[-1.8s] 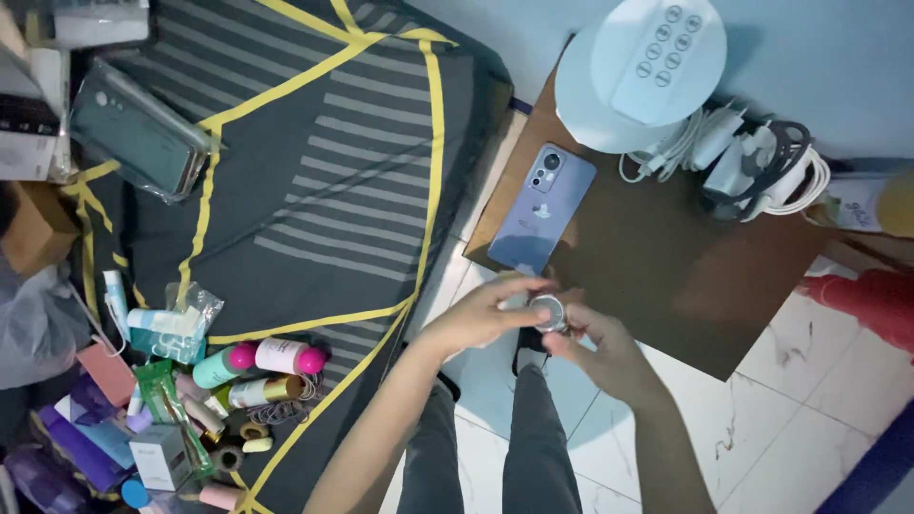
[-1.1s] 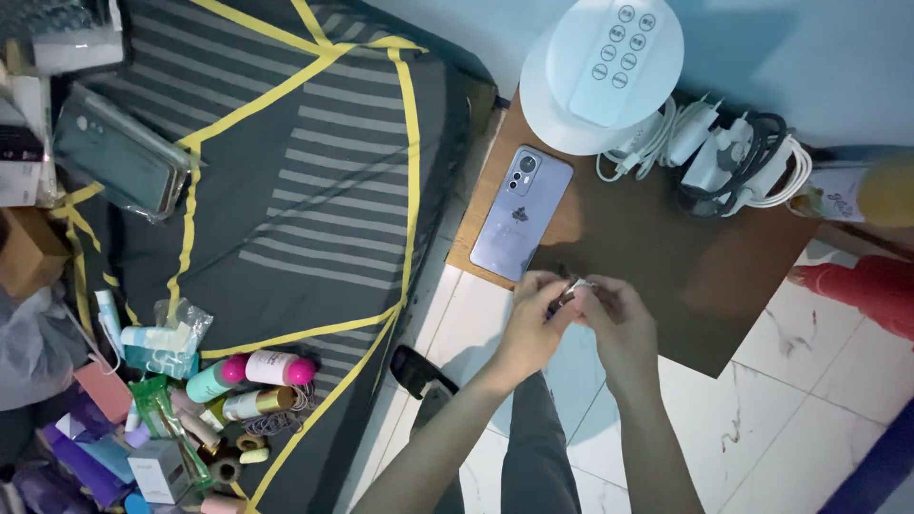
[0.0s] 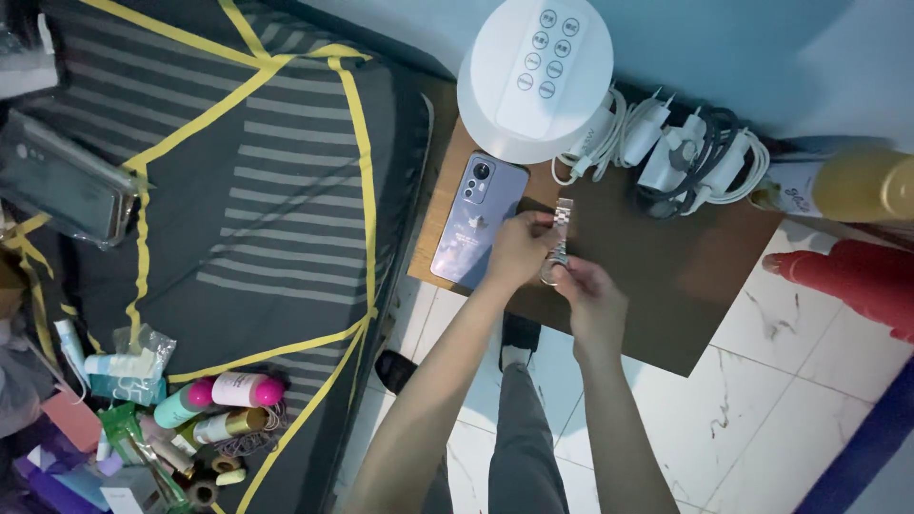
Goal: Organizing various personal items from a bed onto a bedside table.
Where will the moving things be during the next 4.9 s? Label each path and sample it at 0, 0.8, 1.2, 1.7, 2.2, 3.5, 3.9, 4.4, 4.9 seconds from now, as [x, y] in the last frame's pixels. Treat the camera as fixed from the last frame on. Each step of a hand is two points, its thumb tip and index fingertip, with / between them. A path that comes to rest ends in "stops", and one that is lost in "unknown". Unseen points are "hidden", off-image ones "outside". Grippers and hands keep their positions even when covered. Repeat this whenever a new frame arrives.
lavender plastic comb: [43, 363] [43, 363] [43, 363] [43, 363] [43, 363] [80, 424] [96, 401] [239, 368] [318, 360]
short white USB cable: [74, 393] [74, 393] [74, 393] [74, 393] [74, 393] hidden [236, 340] [285, 343] [343, 371]
left hand: [563, 229]/[557, 222] [543, 229]/[521, 223] [377, 332]/[365, 318] [188, 462]/[180, 457] [96, 496]/[90, 492] [117, 448]/[96, 433] [162, 383]/[153, 367] [201, 386]/[210, 376] [295, 400]/[305, 392]
right hand: [559, 272]/[565, 261] [553, 270]/[564, 264] [456, 316]/[465, 301] [250, 433]/[257, 413] [136, 429]/[132, 415] [160, 375]/[170, 363] [172, 350]/[177, 333] [306, 300]/[309, 303] [394, 301]/[391, 298]

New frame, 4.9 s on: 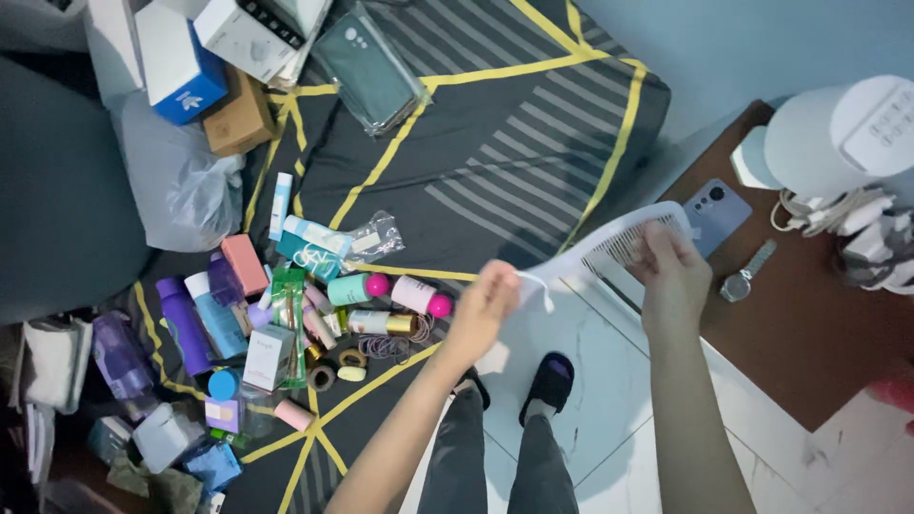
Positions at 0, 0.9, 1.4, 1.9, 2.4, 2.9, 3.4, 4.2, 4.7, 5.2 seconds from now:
lavender plastic comb: [607, 246] [771, 342] [824, 360] [805, 347] [842, 349] stops
short white USB cable: [540, 287] [718, 295] hidden hidden hidden [815, 338] [837, 326] [841, 308] [867, 299] [867, 299]
left hand: [522, 287]/[524, 287] [748, 318]/[719, 315] [724, 307]/[704, 327] [717, 315]/[702, 336] [732, 335]/[727, 350] [789, 339]/[785, 334] [792, 336]/[792, 331] [779, 322]/[810, 281] [785, 342]/[808, 309] [654, 351]/[678, 321]
right hand: [652, 230]/[643, 229] [724, 390]/[759, 381] [842, 389]/[836, 379] [791, 355]/[804, 342] [786, 353]/[800, 336] [803, 348]/[794, 341] [829, 336]/[822, 333] [819, 322]/[825, 326] [820, 335]/[822, 346] [699, 393]/[729, 360]

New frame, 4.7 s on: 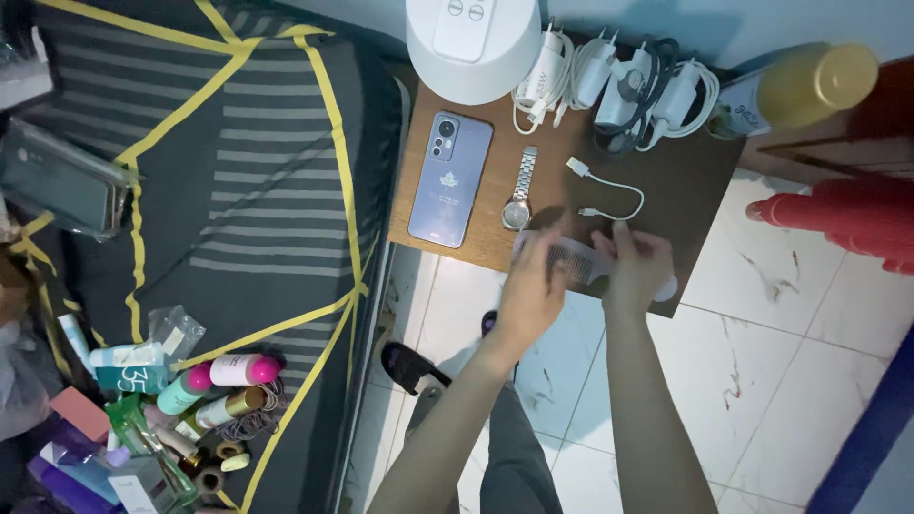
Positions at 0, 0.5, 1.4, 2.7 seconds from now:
left hand: [554, 269]/[553, 228] [473, 318]/[478, 280] [445, 322]/[450, 290] [440, 346]/[435, 321]
right hand: [620, 228]/[631, 236] [533, 339]/[543, 295] [541, 311]/[548, 292] [534, 345]/[537, 321]

